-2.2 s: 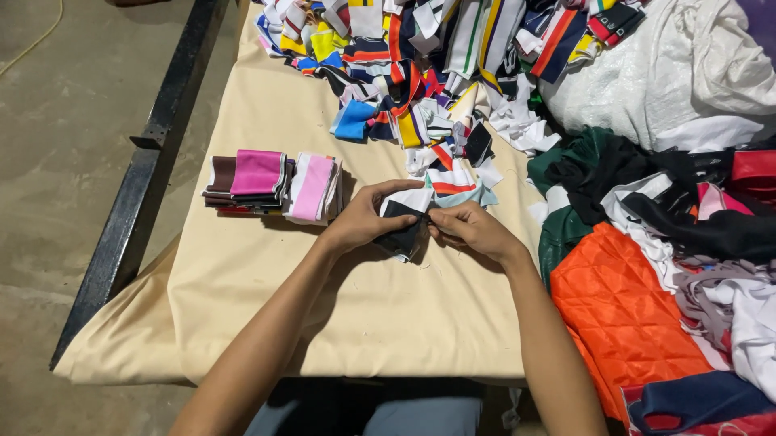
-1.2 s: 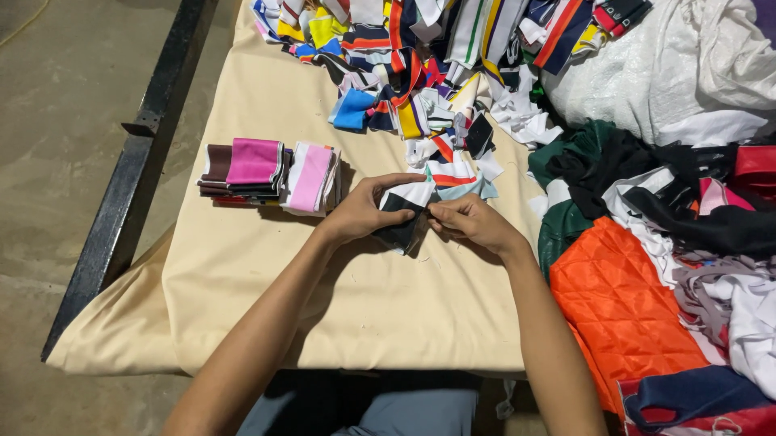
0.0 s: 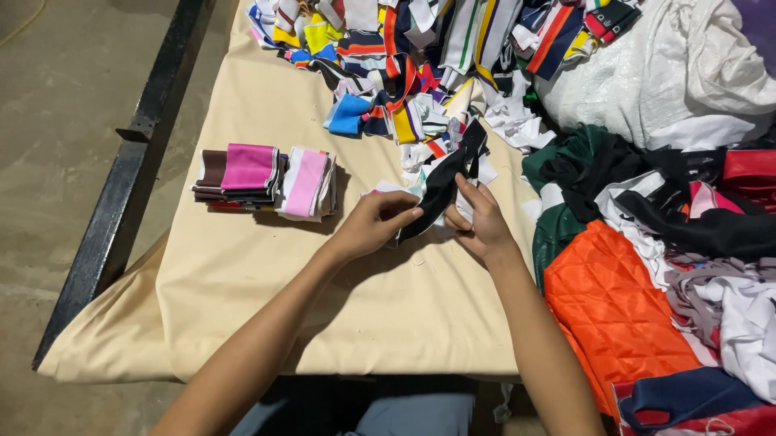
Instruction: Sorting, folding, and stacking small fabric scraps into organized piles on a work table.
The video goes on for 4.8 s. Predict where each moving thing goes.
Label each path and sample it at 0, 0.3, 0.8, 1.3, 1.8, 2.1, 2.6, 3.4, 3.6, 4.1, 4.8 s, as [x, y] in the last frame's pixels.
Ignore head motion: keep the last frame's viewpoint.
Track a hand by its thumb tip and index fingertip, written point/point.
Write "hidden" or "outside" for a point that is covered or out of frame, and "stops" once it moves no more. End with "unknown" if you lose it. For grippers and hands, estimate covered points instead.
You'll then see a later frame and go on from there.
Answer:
black and white fabric strip: [439, 188] [437, 187] [432, 192] [424, 198] [416, 204] [407, 210] [398, 209] [408, 212] [410, 213] [407, 214] [400, 214]
small thread snips: hidden hidden hidden [461, 179] [456, 187] [439, 194] [440, 187] [446, 183] [449, 183] [450, 179] [434, 191]
left hand: [420, 213]/[425, 203] [417, 211]/[410, 203] [416, 208]/[417, 198] [407, 193]/[405, 180] [389, 176]/[400, 166] [399, 192]/[401, 163] [403, 189]/[397, 160] [420, 193]/[418, 162] [426, 200]/[420, 159] [413, 191]/[416, 178] [408, 191]/[413, 172]
right hand: [459, 182]/[446, 179] [466, 177]/[452, 173] [454, 185]/[440, 176] [446, 188]/[434, 182] [437, 203]/[428, 193] [425, 206]/[416, 202] [431, 191]/[422, 194] [418, 190]/[420, 187] [422, 186]/[423, 184] [425, 177]/[425, 178] [438, 177]/[417, 194]

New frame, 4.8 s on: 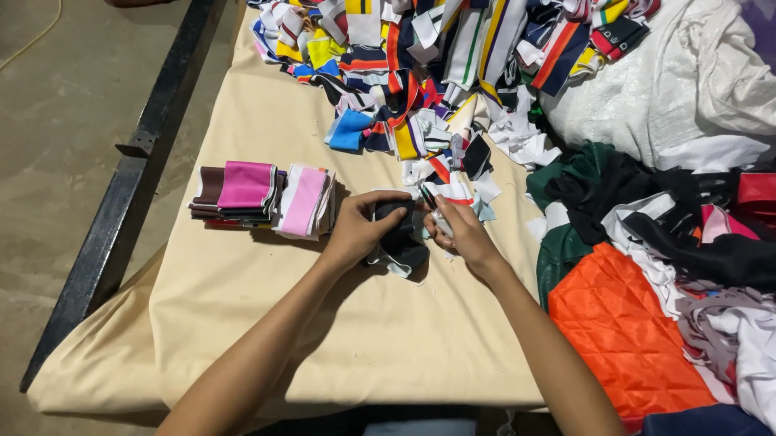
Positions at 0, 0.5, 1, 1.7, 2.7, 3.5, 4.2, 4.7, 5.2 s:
small thread snips: [435, 211] [428, 219] [428, 222] [426, 225] stops
left hand: [408, 211]/[414, 193] [406, 217]/[410, 195] [413, 225]/[415, 202] stops
right hand: [439, 197]/[418, 213] [437, 217]/[421, 232] [436, 222]/[421, 230] [435, 226]/[418, 219] [433, 225]/[416, 222] stops

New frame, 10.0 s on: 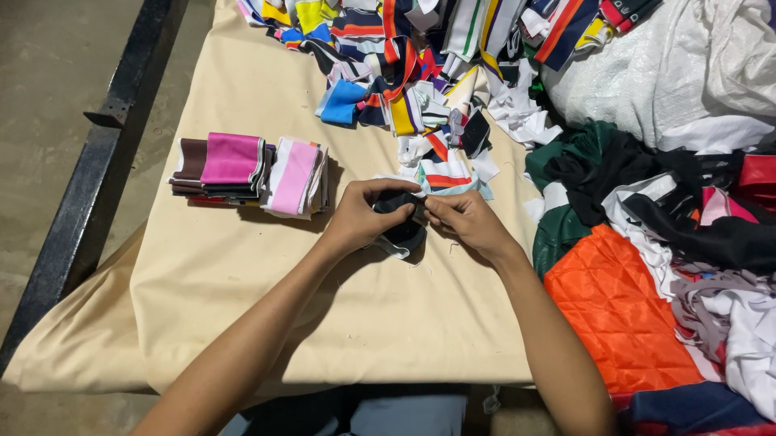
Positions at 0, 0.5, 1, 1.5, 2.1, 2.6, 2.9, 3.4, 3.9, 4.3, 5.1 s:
right hand: [426, 205]/[414, 196] [424, 205]/[411, 197] [424, 204]/[411, 197] [422, 210]/[411, 210] [430, 207]/[414, 209] [427, 206]/[417, 219] [428, 205]/[418, 218] [428, 204]/[420, 218] [425, 201]/[431, 230] stops

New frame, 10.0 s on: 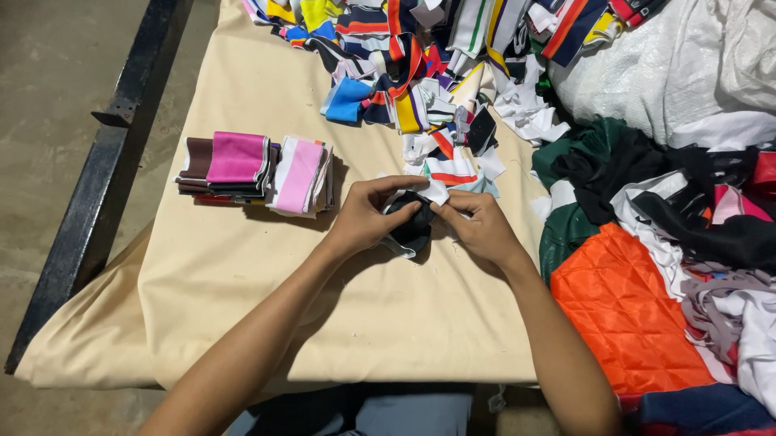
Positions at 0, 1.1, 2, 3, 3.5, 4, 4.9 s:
left hand: [420, 207]/[426, 176] [423, 214]/[428, 179] [427, 220]/[434, 181] stops
right hand: [432, 203]/[431, 227] [431, 207]/[426, 226] [434, 210]/[444, 238] [433, 205]/[440, 234] [432, 208]/[439, 234] [431, 208]/[439, 233] [431, 205]/[445, 229]

